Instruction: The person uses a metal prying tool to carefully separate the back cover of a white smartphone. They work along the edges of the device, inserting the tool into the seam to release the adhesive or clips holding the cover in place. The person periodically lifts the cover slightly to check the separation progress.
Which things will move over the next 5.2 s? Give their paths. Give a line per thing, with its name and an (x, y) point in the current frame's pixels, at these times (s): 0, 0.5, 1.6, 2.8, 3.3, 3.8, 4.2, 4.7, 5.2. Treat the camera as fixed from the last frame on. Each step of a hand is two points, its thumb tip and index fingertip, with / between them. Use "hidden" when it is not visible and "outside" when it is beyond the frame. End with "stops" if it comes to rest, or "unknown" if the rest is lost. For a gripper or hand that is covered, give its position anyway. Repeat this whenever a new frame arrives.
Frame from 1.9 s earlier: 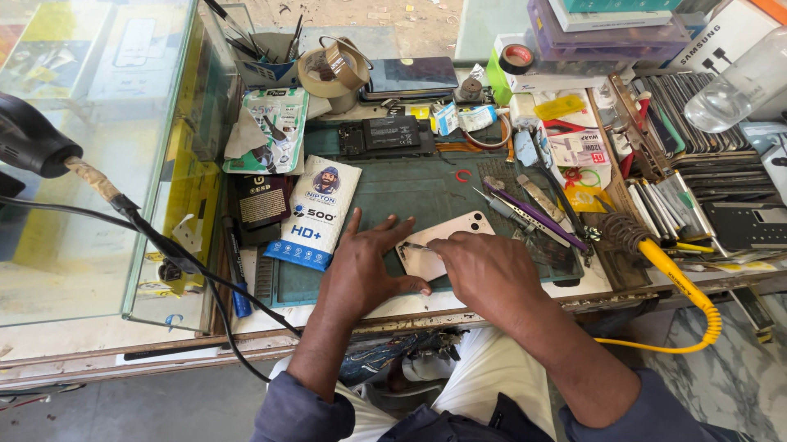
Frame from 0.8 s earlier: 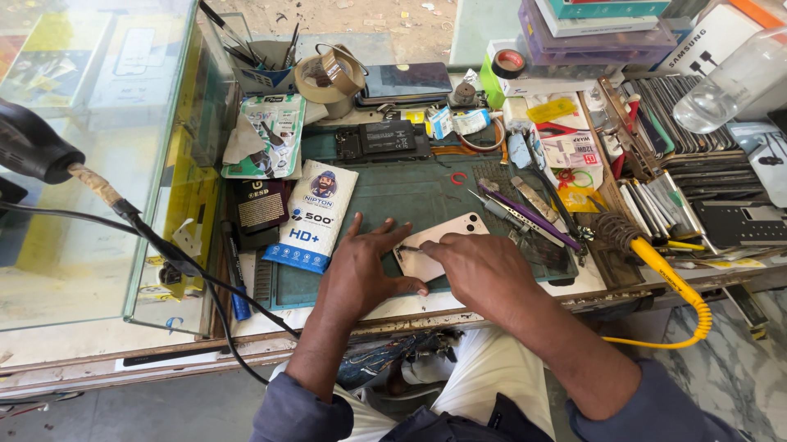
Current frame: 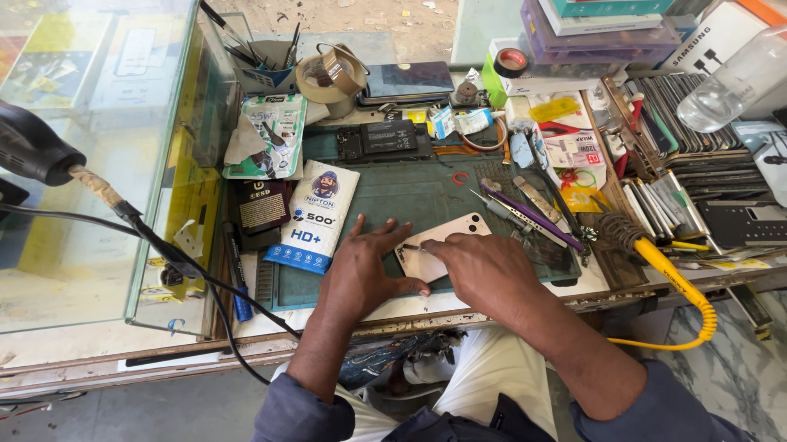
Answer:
thin metal prying tool: (421, 248) (419, 251) (414, 259) (433, 252) (421, 253) (420, 249) (417, 255) (414, 257) (443, 243)
left hand: (428, 300)/(409, 227) (429, 301)/(409, 227) (418, 289)/(410, 227) (430, 280)/(398, 235) (432, 288)/(399, 240) (430, 288)/(400, 241) (424, 282)/(401, 240) (420, 282)/(402, 242) (437, 297)/(401, 233)
right hand: (455, 264)/(428, 245) (449, 266)/(426, 247) (436, 291)/(426, 247) (460, 272)/(444, 249) (450, 273)/(434, 252) (456, 272)/(431, 249) (447, 288)/(433, 254) (440, 293)/(428, 256) (469, 271)/(453, 245)

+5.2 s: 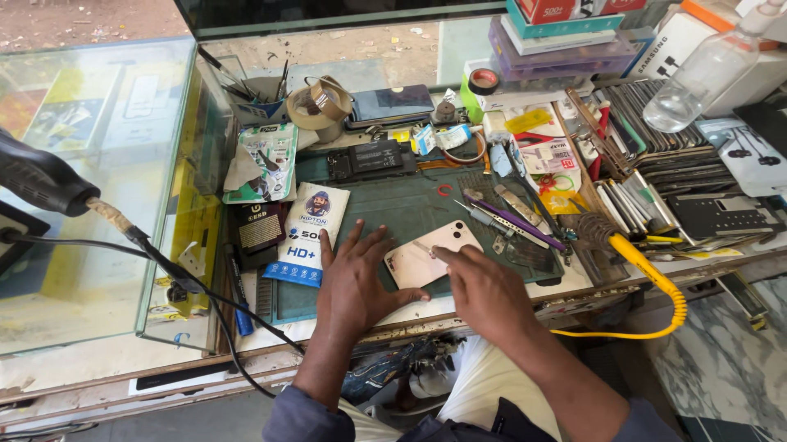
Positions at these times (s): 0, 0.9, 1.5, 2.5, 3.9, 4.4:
white smartphone: (433, 255) (433, 255) (428, 256) (383, 202) (359, 225) (358, 229)
thin metal prying tool: (429, 249) (445, 249) (465, 240) (485, 236) (439, 226) (451, 232)
left hand: (427, 300)/(390, 243) (385, 263)/(363, 240) (409, 283)/(386, 239) (378, 226)/(372, 206) (355, 250)/(374, 205) (354, 255)/(375, 205)
right hand: (454, 274)/(438, 251) (452, 269)/(447, 245) (468, 254)/(462, 234) (487, 251)/(486, 234) (438, 237)/(436, 224) (452, 245)/(449, 232)

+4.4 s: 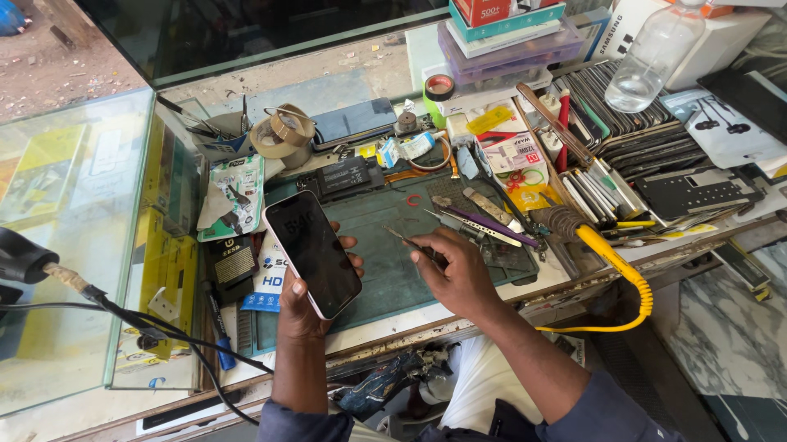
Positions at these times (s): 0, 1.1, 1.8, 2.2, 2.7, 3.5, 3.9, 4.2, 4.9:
white smartphone: (312, 254) (318, 255) (330, 244) (270, 232) (239, 241) (239, 249) (269, 258) (283, 272) (283, 276)
thin metal prying tool: (412, 243) (412, 243) (441, 227) (377, 263) (361, 256) (407, 226) (429, 211) (463, 183) hidden
left hand: (304, 284)/(332, 225) (291, 278)/(342, 226) (325, 270)/(347, 221) (276, 260)/(284, 204) (243, 274)/(255, 209) (236, 290)/(263, 209) (266, 291)/(290, 224) (277, 296)/(299, 245) (283, 295)/(299, 252)
right hand: (413, 256)/(410, 243) (419, 256)/(415, 241) (438, 242)/(432, 231) (389, 264)/(394, 243) (377, 261)/(380, 237) (359, 291)/(363, 281) (431, 203)/(433, 203) (461, 190)/(471, 185) (423, 190)/(428, 186)

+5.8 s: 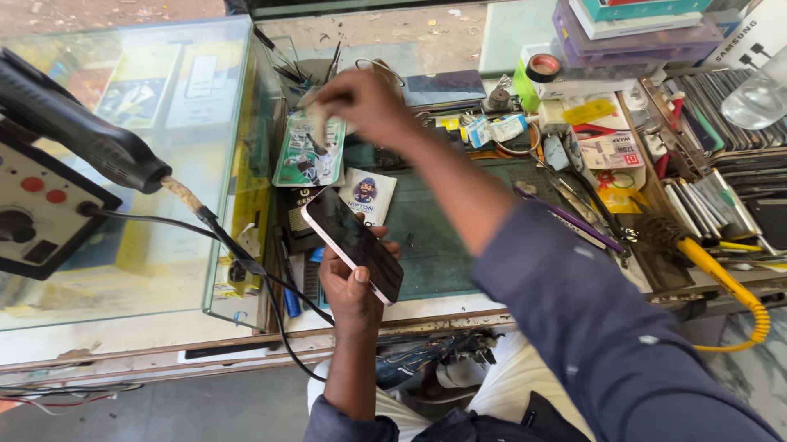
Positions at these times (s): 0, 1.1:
small grey cleaning cloth: (316, 120) (425, 254)
right hand: (323, 115)/(317, 104) (439, 274)/(428, 268)

